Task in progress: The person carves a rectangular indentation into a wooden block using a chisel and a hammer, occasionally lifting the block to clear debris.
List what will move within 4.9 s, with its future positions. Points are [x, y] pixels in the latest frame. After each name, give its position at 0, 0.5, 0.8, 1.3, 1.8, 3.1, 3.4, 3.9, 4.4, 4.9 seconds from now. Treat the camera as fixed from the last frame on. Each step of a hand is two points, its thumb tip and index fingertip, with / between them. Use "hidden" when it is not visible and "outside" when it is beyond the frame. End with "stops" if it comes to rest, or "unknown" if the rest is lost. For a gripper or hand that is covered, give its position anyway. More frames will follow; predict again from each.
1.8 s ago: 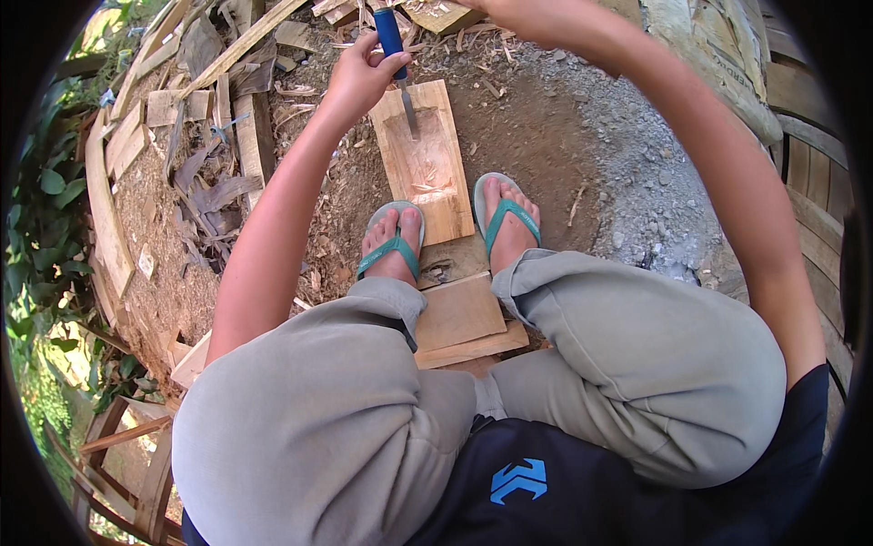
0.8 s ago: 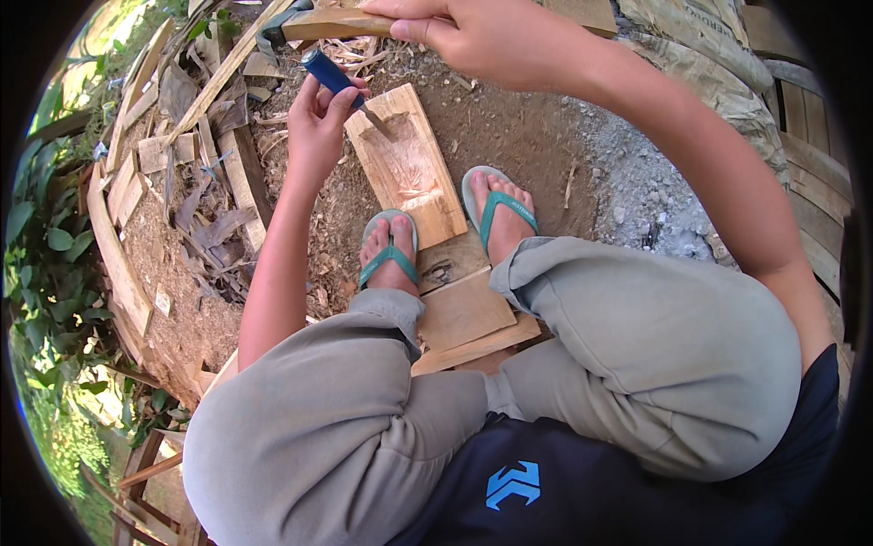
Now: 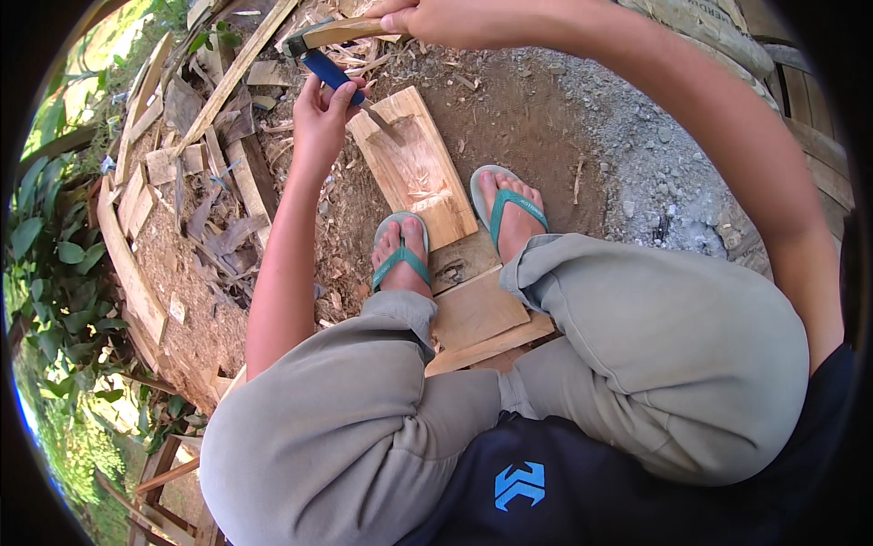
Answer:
blue-handled chisel: [351, 94] [370, 86] [350, 95] [356, 93] [351, 98] [356, 98] [357, 99] [358, 99] [361, 101] [363, 107]
wooden-handled claw hammer: [375, 26] outside [345, 28] [364, 18] [359, 21] [339, 7] [348, 13] [349, 16] outside [342, 17]
left hand: [351, 81]/[348, 73] [360, 76]/[355, 67] [349, 82]/[346, 74] [350, 80]/[348, 74] [349, 80]/[348, 78] [356, 82]/[350, 84] [357, 81]/[347, 86] [358, 83]/[347, 88] [361, 83]/[352, 86] [361, 88]/[351, 94]
right hand: [382, 18]/[385, 33] [397, 5]/[386, 17] [381, 33]/[386, 45] [385, 30]/[395, 26] [371, 12]/[391, 20] [487, 184]/[496, 176] stops

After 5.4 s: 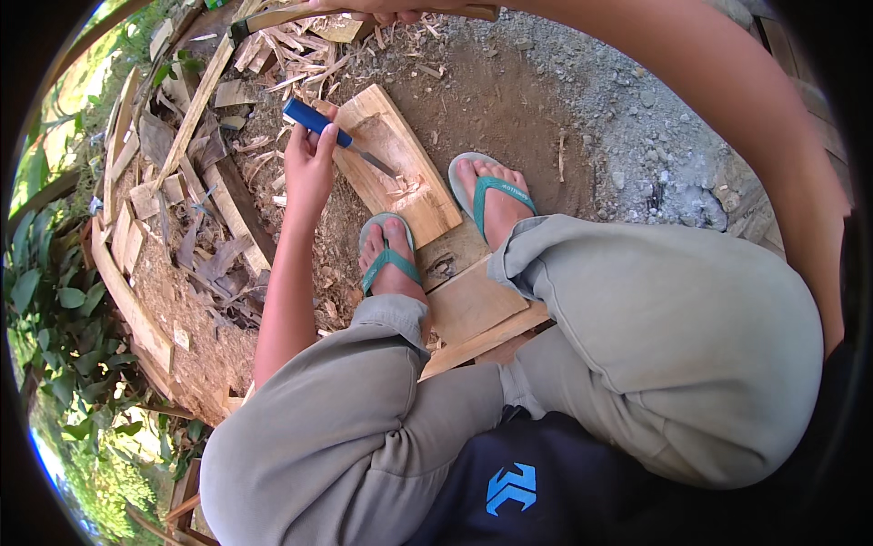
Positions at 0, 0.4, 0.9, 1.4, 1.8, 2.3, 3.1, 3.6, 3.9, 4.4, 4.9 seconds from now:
blue-handled chisel: [340, 136] [307, 152] [318, 152] [319, 152] [299, 136] [331, 143] [241, 171] [242, 194] [241, 216] [235, 223] [232, 228]
wooden-handled claw hammer: [321, 8] [374, 39] [386, 87] [387, 97] [377, 92] [382, 99] [418, 81] [435, 115] stops
wooden block with carved recess: [396, 167] [396, 167] [396, 167] [396, 167] [396, 167] [396, 167] [396, 167] [396, 167] [391, 172] [382, 185] outside
left hand: [330, 122]/[329, 117] [289, 147]/[288, 134] [308, 146]/[299, 132] [310, 149]/[299, 134] [292, 134]/[283, 117] [329, 138]/[323, 120] [218, 174]/[215, 168] [219, 199]/[215, 192] [221, 216]/[215, 209] [215, 225]/[208, 219] [212, 229]/[205, 223]
right hand: [353, 19]/[347, 28] [390, 38]/[364, 27] [418, 81]/[404, 65] [421, 86]/[409, 68] [410, 78]/[396, 61] [415, 82]/[397, 63] [439, 81]/[431, 57] [393, 128]/[363, 92] [385, 136]/[360, 93] [362, 158]/[361, 116] outside

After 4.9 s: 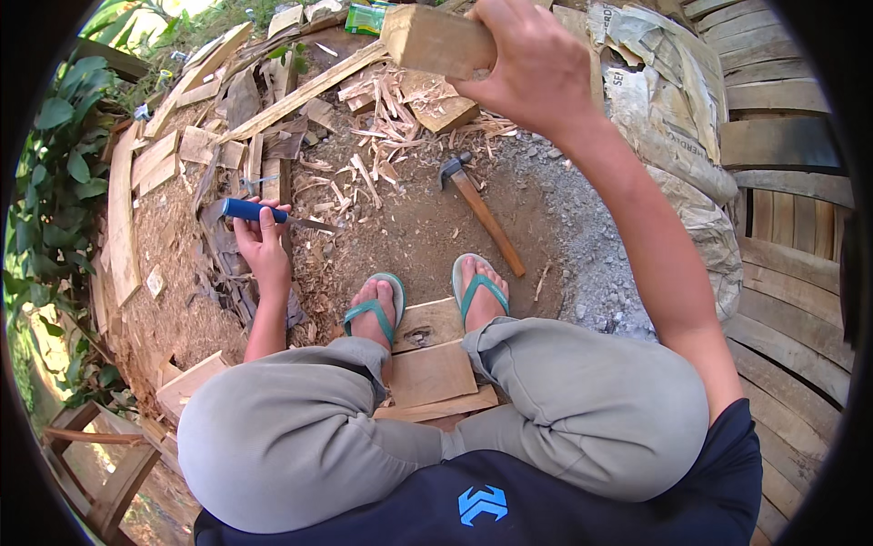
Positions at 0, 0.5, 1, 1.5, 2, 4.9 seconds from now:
wooden block with carved recess: [450, 44] [441, 45] [417, 63] [423, 210] [411, 240] [414, 239]
left hand: [265, 207]/[259, 199] [268, 207]/[263, 198] [256, 203]/[250, 195] [247, 209]/[241, 201] [254, 206]/[248, 197] unknown
right hand: [466, 62]/[477, 22] [467, 84]/[471, 62] [441, 65]/[465, 18] [424, 176]/[425, 143] [399, 214]/[403, 198] unknown

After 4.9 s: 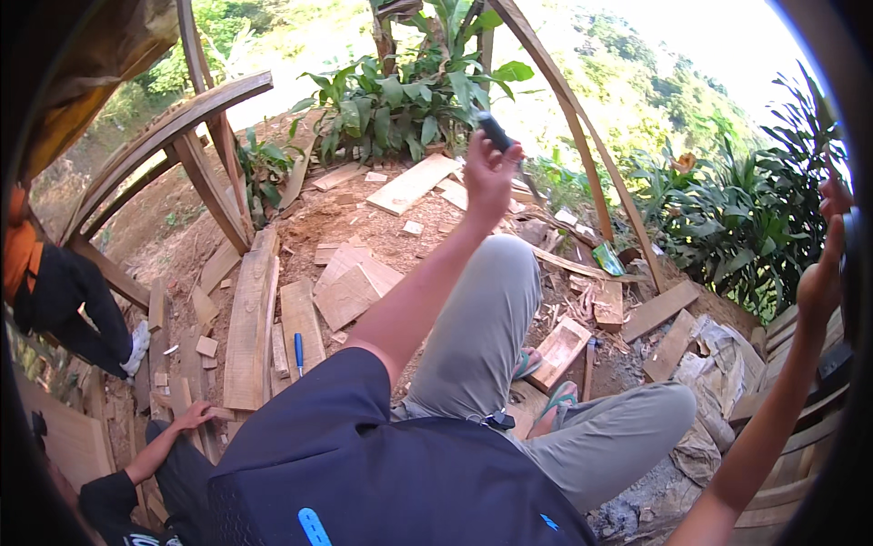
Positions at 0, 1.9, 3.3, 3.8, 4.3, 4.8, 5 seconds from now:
blue-handled chisel: [507, 150] [585, 236] [578, 226] stops
left hand: [511, 149]/[496, 139] [588, 211]/[581, 209] [582, 211]/[568, 204] stops
right hand: [797, 211]/[801, 167] [554, 351]/[556, 354] [565, 345]/[564, 340] [553, 362]/[566, 365] [551, 368]/[559, 364] [575, 386]/[584, 386] [578, 379]/[586, 380]

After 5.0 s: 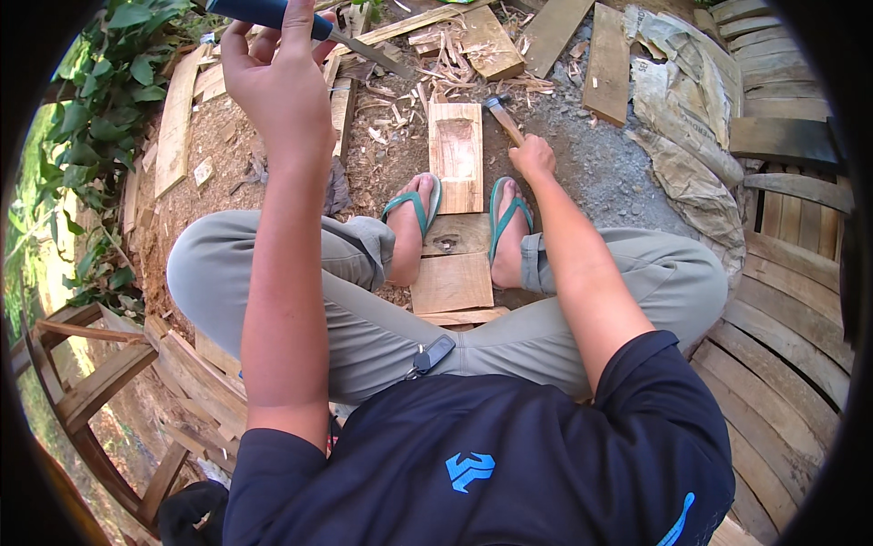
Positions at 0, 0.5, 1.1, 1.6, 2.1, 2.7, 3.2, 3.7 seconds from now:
blue-handled chisel: [321, 27] outside outside [431, 63] [434, 99] [443, 94] stops
wooden-handled claw hammer: [516, 134] [617, 107] [668, 119] [613, 73] [566, 81] [569, 91] [527, 75] [509, 66]
left hand: outside/[270, 9] outside unknown
right hand: [515, 153]/[525, 146] [617, 87]/[612, 77] [675, 108]/[668, 105] [624, 106]/[629, 99] [561, 100]/[568, 106] [572, 100]/[567, 99] [528, 79]/[521, 54] [518, 67]/[509, 56]

